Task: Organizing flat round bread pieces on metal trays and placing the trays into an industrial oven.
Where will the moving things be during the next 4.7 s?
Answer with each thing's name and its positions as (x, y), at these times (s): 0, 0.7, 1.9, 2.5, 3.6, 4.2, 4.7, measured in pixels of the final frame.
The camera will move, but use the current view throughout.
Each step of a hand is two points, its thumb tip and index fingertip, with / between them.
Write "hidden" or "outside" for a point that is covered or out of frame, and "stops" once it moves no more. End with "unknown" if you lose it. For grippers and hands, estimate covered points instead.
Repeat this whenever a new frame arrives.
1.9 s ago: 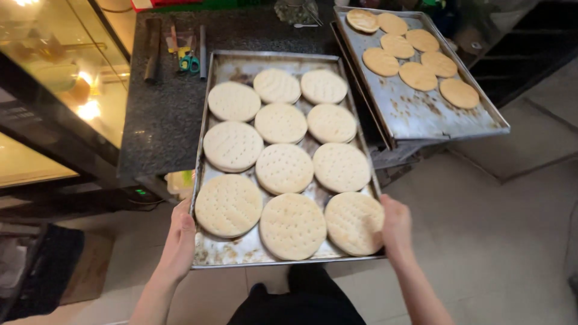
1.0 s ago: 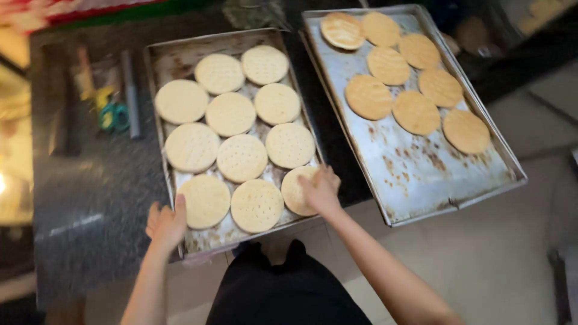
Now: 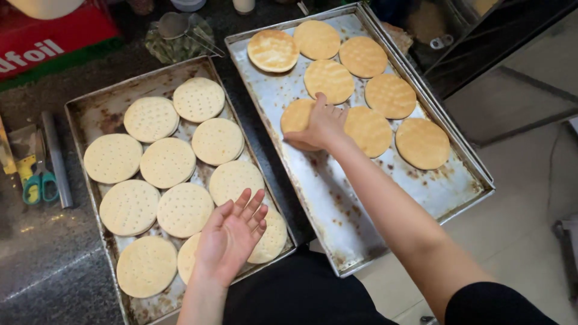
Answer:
golden round flatbread: (305, 124) (284, 171) (263, 191) (177, 240) (164, 235) (168, 236) (168, 236)
golden round flatbread: (390, 96) (390, 96) (329, 165) (262, 199) (231, 209) (238, 211) (238, 211)
golden round flatbread: (368, 132) (361, 132) (316, 137) (316, 137) (316, 137) (330, 130) (354, 158)
left hand: (230, 201)/(251, 191) (270, 178)/(270, 165) (230, 193)/(249, 184) (157, 253)/(160, 242) (196, 234)/(177, 213) (306, 188)/(308, 171) (348, 159)/(341, 148)
right hand: (286, 139)/(322, 93) (341, 135)/(366, 112) (331, 180)/(331, 144) (264, 198)/(260, 194) (212, 233)/(217, 202) (323, 154)/(334, 120) (406, 136)/(404, 139)

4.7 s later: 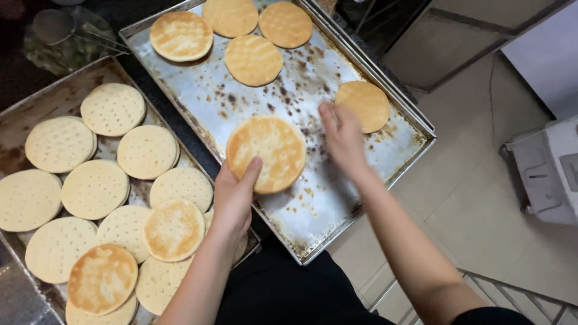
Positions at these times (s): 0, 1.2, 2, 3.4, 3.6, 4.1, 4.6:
golden round flatbread: (266, 154) (53, 225) (27, 235) (16, 233) stops
golden round flatbread: (364, 106) (135, 187) (117, 198) (123, 190) stops
golden round flatbread: (253, 60) (253, 60) (253, 60) (120, 69) (91, 129) (87, 145) (87, 145)
golden round flatbread: (182, 36) (182, 36) (182, 36) (182, 36) (182, 36) (182, 36) (150, 28)
left hand: (257, 159)/(251, 145) (33, 237)/(34, 234) (79, 226)/(50, 206) (132, 215)/(104, 198) (111, 223)/(73, 213) (127, 236)/(88, 229) (131, 217)/(110, 202)
right hand: (320, 114)/(322, 115) (145, 163)/(148, 160) (104, 231)/(100, 186) (140, 39)/(147, 35) (107, 103)/(111, 105) (84, 91)/(76, 74) (149, 40)/(155, 33)

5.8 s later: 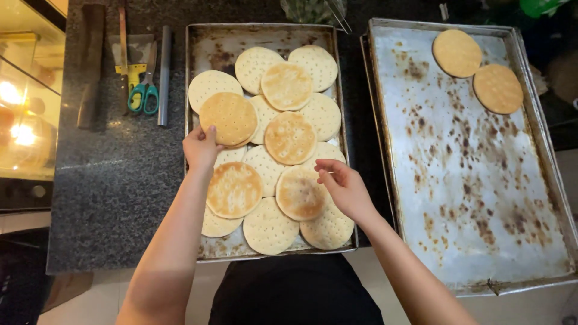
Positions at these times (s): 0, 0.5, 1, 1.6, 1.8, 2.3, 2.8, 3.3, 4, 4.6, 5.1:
golden round flatbread: (498, 88) (498, 88) (497, 94) (438, 50) (342, 77) (292, 77) (287, 86) (282, 86) (286, 92) stops
golden round flatbread: (457, 53) (457, 53) (457, 53) (457, 53) (457, 53) (457, 53) (457, 53) (457, 53) (456, 47) (294, 138) (286, 143)
left hand: (213, 126)/(215, 124) (225, 130)/(204, 116) (351, 184)/(347, 163) (336, 183)/(333, 167) (327, 189)/(325, 171) (274, 206)/(269, 188) (269, 205)/(265, 188) (281, 203)/(277, 186) (317, 195)/(312, 177) (277, 198)/(271, 182) (231, 209)/(225, 194)
right hand: (321, 173)/(316, 164) (394, 129)/(392, 121) (472, 105)/(496, 100) (482, 40)/(467, 53) (363, 60)/(358, 61) (279, 104)/(281, 89) (277, 107)/(299, 56) (271, 108)/(305, 52) (431, 59)/(494, 37) (285, 169)/(309, 110) (277, 170)/(302, 119)

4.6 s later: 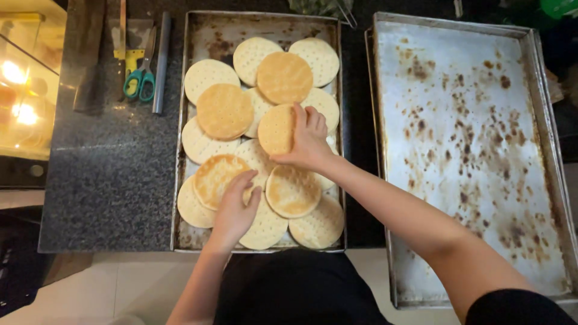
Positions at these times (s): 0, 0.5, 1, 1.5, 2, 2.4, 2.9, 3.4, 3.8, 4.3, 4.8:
metal baking tray of pale flatbreads: (261, 126) (261, 126) (261, 126) (261, 126) (261, 126) (261, 126) (261, 126) (261, 126) (259, 136) (252, 160) (393, 162)
golden round flatbread: (222, 181) (218, 184) (229, 190) (275, 191) (292, 195) (287, 198) (232, 190) (232, 188) (239, 188) (220, 198) (335, 239)
golden round flatbread: (294, 190) (294, 190) (293, 195) (295, 210) (293, 207) (287, 207) hidden hidden hidden hidden hidden
golden round flatbread: (225, 111) (225, 111) (225, 111) (225, 111) (225, 111) (225, 111) (225, 111) (225, 111) (225, 111) (211, 114) (370, 94)
golden round flatbread: (284, 78) (284, 78) (284, 78) (284, 78) (284, 78) (284, 78) (284, 78) (284, 78) (284, 78) (278, 82) (526, 74)
golden round flatbread: (282, 130) (275, 133) (280, 139) (280, 139) (280, 139) (280, 139) (280, 139) (280, 139) (280, 139) (280, 142) (489, 196)
left hand: (261, 191)/(256, 174) (214, 199)/(209, 184) (213, 196)/(188, 183) (260, 212)/(260, 197) (283, 209)/(264, 185) (268, 207)/(255, 191) (208, 200)/(198, 187) (205, 197)/(196, 182) (181, 205)/(179, 202) (153, 208)/(165, 210) (215, 224)/(230, 223)
right hand: (273, 160)/(300, 101) (265, 161)/(293, 109) (294, 201)/(325, 177) (313, 189)/(321, 178) (312, 193)/(313, 186) (304, 200)/(311, 186) (247, 192)/(255, 177) (253, 188)/(265, 173) (348, 205)/(353, 209) (356, 228)/(357, 243) outside

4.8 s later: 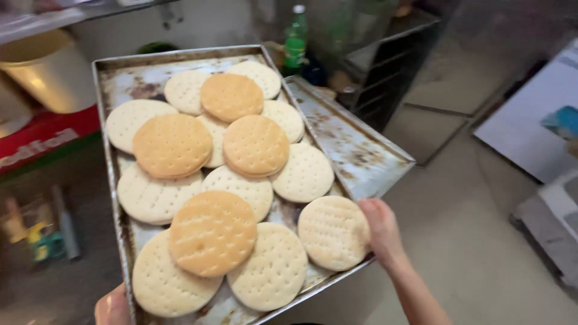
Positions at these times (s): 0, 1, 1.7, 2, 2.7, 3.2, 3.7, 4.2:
metal baking tray of pale flatbreads: (226, 172) (497, 98) (445, 55) (462, 26) outside outside outside outside
golden round flatbread: (213, 232) (490, 114) (463, 71) (474, 36) outside outside outside outside
golden round flatbread: (172, 144) (470, 52) (408, 32) (408, 13) outside hidden hidden hidden
golden round flatbread: (232, 96) (526, 37) (437, 4) outside hidden hidden hidden hidden
golden round flatbread: (256, 144) (537, 76) (463, 31) (456, 7) outside hidden hidden hidden
left hand: (133, 313)/(152, 308) (412, 115)/(402, 124) (421, 100)/(407, 107) (438, 62)/(434, 71) (436, 25)/(422, 22) (371, 26)/(368, 27) (369, 17)/(350, 26) (406, 37)/(402, 44)
right hand: (365, 201)/(357, 207) outside (552, 63)/(527, 78) (544, 24)/(518, 33) (476, 19)/(462, 17) (428, 4)/(417, 3) outside/(396, 11) (462, 31)/(457, 35)

